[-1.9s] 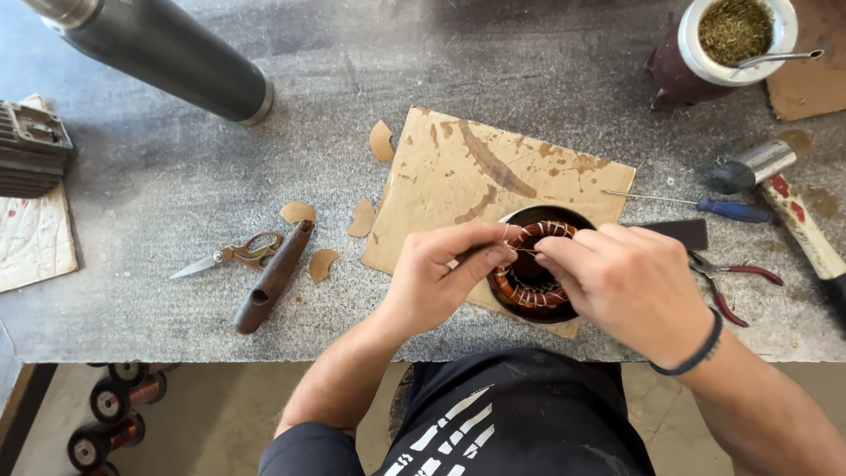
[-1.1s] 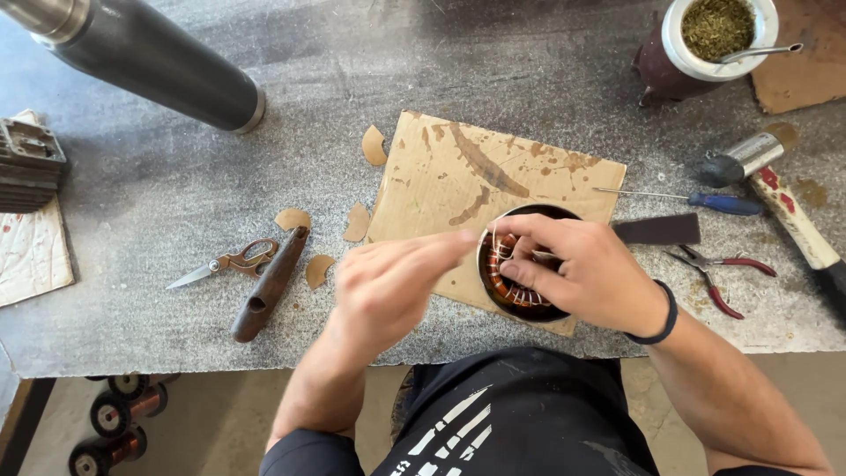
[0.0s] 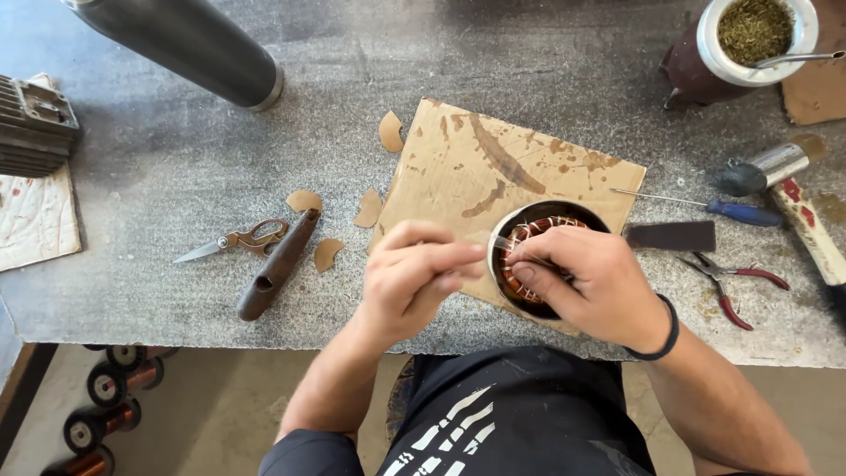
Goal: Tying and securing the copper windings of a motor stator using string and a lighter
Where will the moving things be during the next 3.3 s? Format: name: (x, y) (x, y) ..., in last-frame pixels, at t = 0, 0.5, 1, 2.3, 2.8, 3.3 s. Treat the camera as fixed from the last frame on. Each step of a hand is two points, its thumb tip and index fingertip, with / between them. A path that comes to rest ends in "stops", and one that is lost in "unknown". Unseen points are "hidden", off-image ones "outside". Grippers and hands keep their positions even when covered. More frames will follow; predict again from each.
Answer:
motor stator with copper windings: (547, 259) (548, 257) (547, 258) (542, 263) (534, 272) (534, 272)
white string with wire needle: (500, 243) (494, 333) (500, 249) (507, 245) (530, 250) (593, 235)
left hand: (463, 281)/(483, 249) (484, 298)/(496, 313) (485, 267)/(492, 280) (503, 253)/(508, 242) (494, 240)/(494, 242) (561, 229)/(572, 186)
right hand: (517, 264)/(517, 263) (500, 281)/(496, 277) (494, 288)/(495, 283) (518, 254)/(508, 256) (557, 233)/(556, 213) (635, 220)/(615, 222)

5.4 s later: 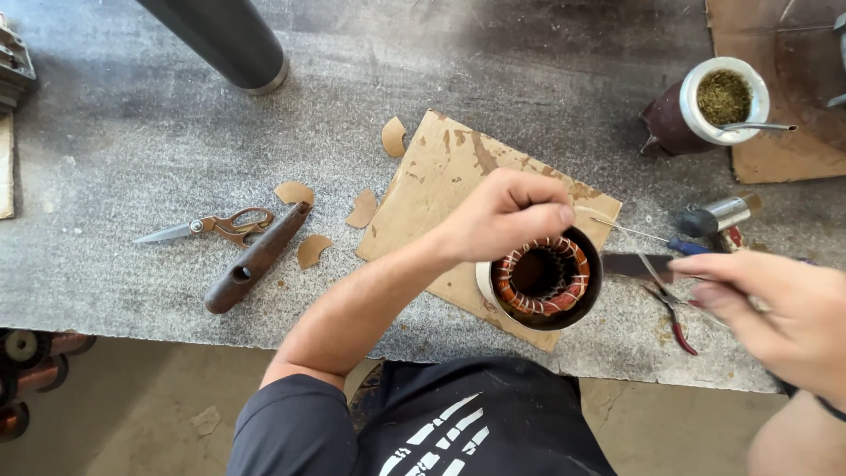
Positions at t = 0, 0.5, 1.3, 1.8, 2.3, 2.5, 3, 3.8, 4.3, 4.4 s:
motor stator with copper windings: (542, 276) (542, 276) (544, 300) (554, 263) (558, 295) (559, 293) (557, 299) (552, 300) (558, 297) (560, 296)
white string with wire needle: (634, 238) (626, 265) (598, 263) (576, 262) (583, 208) (597, 212) (633, 286) (584, 197) (611, 196) (614, 206)
left hand: (574, 215)/(557, 239) (606, 260)/(588, 262) (528, 260)/(527, 226) (522, 250)/(529, 231) (536, 275)/(543, 257) (531, 273)/(542, 254) (532, 277)/(539, 259) (524, 276)/(556, 241) (535, 278)/(550, 253) (543, 278)/(559, 254)
right hand: (708, 287)/(686, 265) (606, 277)/(604, 267) (511, 221)/(487, 253) (622, 339)/(587, 350) (600, 66)/(568, 126) (628, 90)/(583, 145) (689, 370)/(645, 381) (588, 32)/(556, 94) (627, 82)/(587, 141) (614, 153)/(598, 178)

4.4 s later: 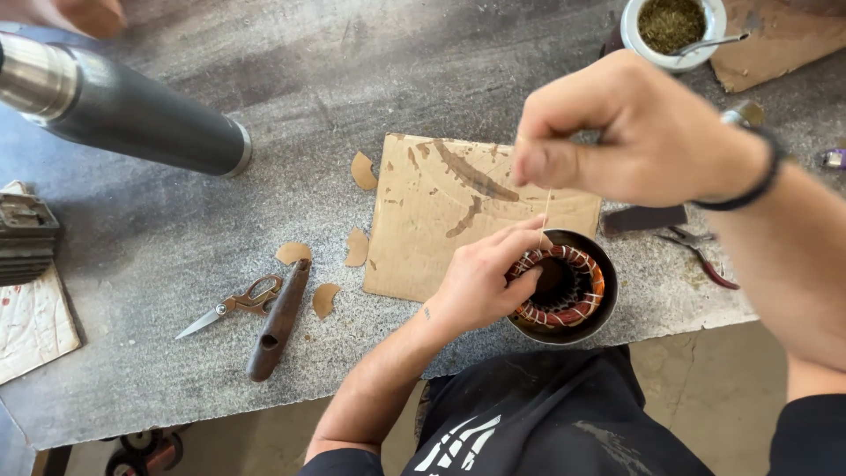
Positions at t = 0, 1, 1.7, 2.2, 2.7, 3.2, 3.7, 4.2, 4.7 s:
white string with wire needle: (547, 212) (577, 235) (550, 237) (551, 235) (553, 207) (558, 229) (567, 225) (607, 317) (608, 338)
purple lighter: (833, 159) (833, 159) (833, 159) (833, 159) (833, 159) (833, 159) (833, 159) (833, 159) outside
left hand: (538, 272)/(546, 245) (551, 248)/(558, 245) (536, 263)/(543, 249) (534, 261)/(532, 255) (531, 263)/(541, 241) (534, 260)/(547, 243) (534, 262)/(546, 247) (557, 261)/(567, 250) (571, 304)/(578, 311)
right hand: (523, 167)/(530, 185) (576, 265)/(600, 224) (593, 250)/(588, 274) (563, 184)/(551, 223) (570, 222)/(562, 258) (569, 169)/(559, 202) (588, 176)/(581, 202) (781, 208)/(781, 208) (829, 178)/(845, 144)

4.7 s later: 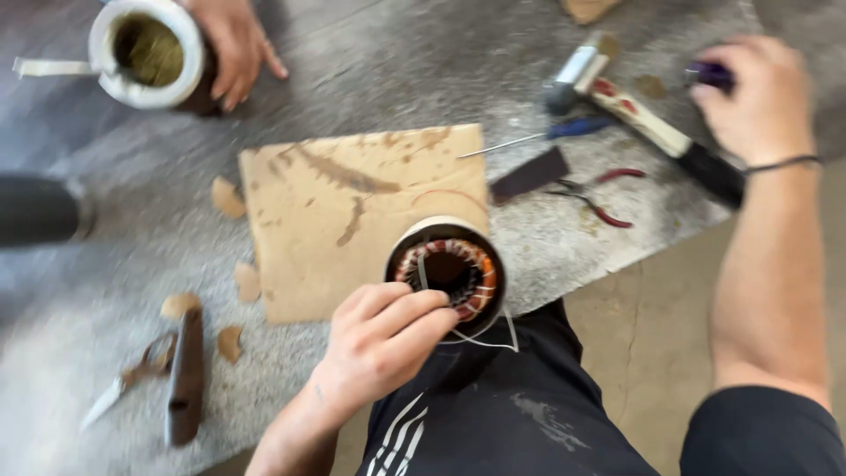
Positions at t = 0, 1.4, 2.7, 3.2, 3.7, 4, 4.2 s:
white string with wire needle: (482, 341) (462, 344) (467, 357) (413, 387) (329, 377) (309, 347) (311, 346)
purple lighter: (711, 74) (450, 273) (439, 268) (444, 255) (452, 292) (457, 311) (443, 312)
left hand: (438, 316)/(451, 318) (446, 386)/(467, 376) (437, 404)/(465, 392) (362, 421)/(370, 399) (315, 384)/(323, 374) (306, 357)/(312, 352) (309, 356)/(313, 350)
right hand: (697, 89)/(705, 51) (468, 269)/(452, 259) (463, 260)/(454, 249) (473, 259)/(447, 224) (539, 429)/(581, 389) (492, 297)/(429, 260) (494, 282)/(426, 256)

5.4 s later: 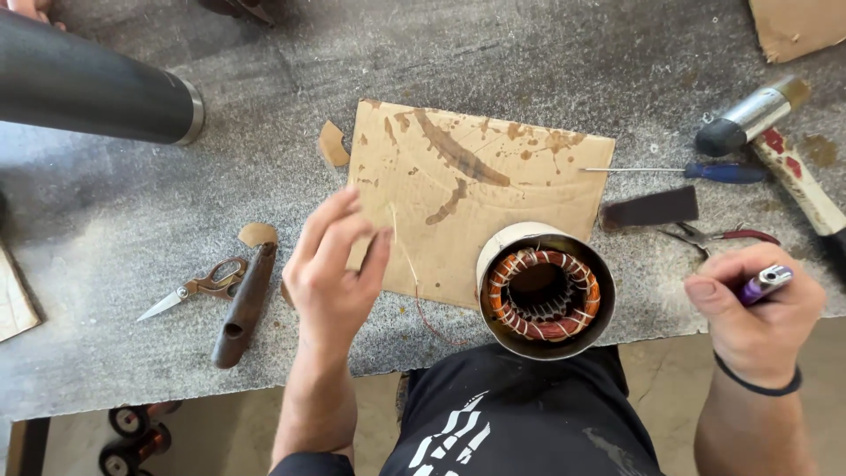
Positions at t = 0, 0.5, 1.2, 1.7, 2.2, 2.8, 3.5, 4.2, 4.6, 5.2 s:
white string with wire needle: (403, 251) (413, 228) stops
purple lighter: (764, 283) (723, 287) (695, 271) (679, 256) (662, 240) stops
left hand: (387, 226)/(372, 219) (522, 262)/(520, 248) (540, 266)/(545, 216) (533, 273)/(541, 212) (531, 258)/(528, 233) (555, 317)/(551, 287) (559, 312)/(556, 308) (525, 298)/(507, 215) (511, 294)/(535, 220) (524, 347)/(516, 297)
right hand: (688, 274)/(708, 276) (684, 265)/(695, 279) (659, 264)/(703, 236) (617, 283)/(628, 234) (552, 257)/(561, 225) (550, 255)/(557, 226) (533, 258)/(561, 238) (569, 304)/(585, 223) (572, 270)/(576, 229) (519, 348)/(540, 314)

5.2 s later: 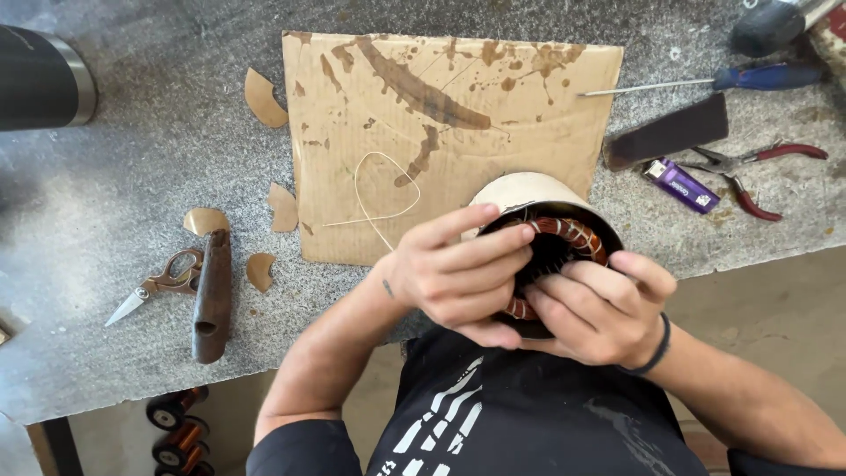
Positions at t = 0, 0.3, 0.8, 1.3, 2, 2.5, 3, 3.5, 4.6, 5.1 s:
motor stator with copper windings: (545, 258) (548, 254) (547, 266) (546, 269) (543, 266) (533, 241) (549, 262) (549, 262) (543, 258) (550, 268)
left hand: (515, 350)/(504, 280) (497, 335)/(499, 270) (527, 247)/(567, 206) (538, 235)/(532, 201) (520, 280)/(513, 181) (566, 329)/(555, 305) (556, 297)/(552, 290) (578, 333)/(554, 291) (549, 316)/(542, 277) (550, 314)/(548, 284)
right hand: (511, 338)/(534, 292) (495, 330)/(536, 289) (484, 341)/(531, 291) (498, 332)/(541, 299) (569, 351)/(580, 286) (540, 235)/(530, 184) (518, 198)/(567, 219) (523, 231)/(569, 199) (598, 301)/(570, 248) (600, 285)/(594, 246)

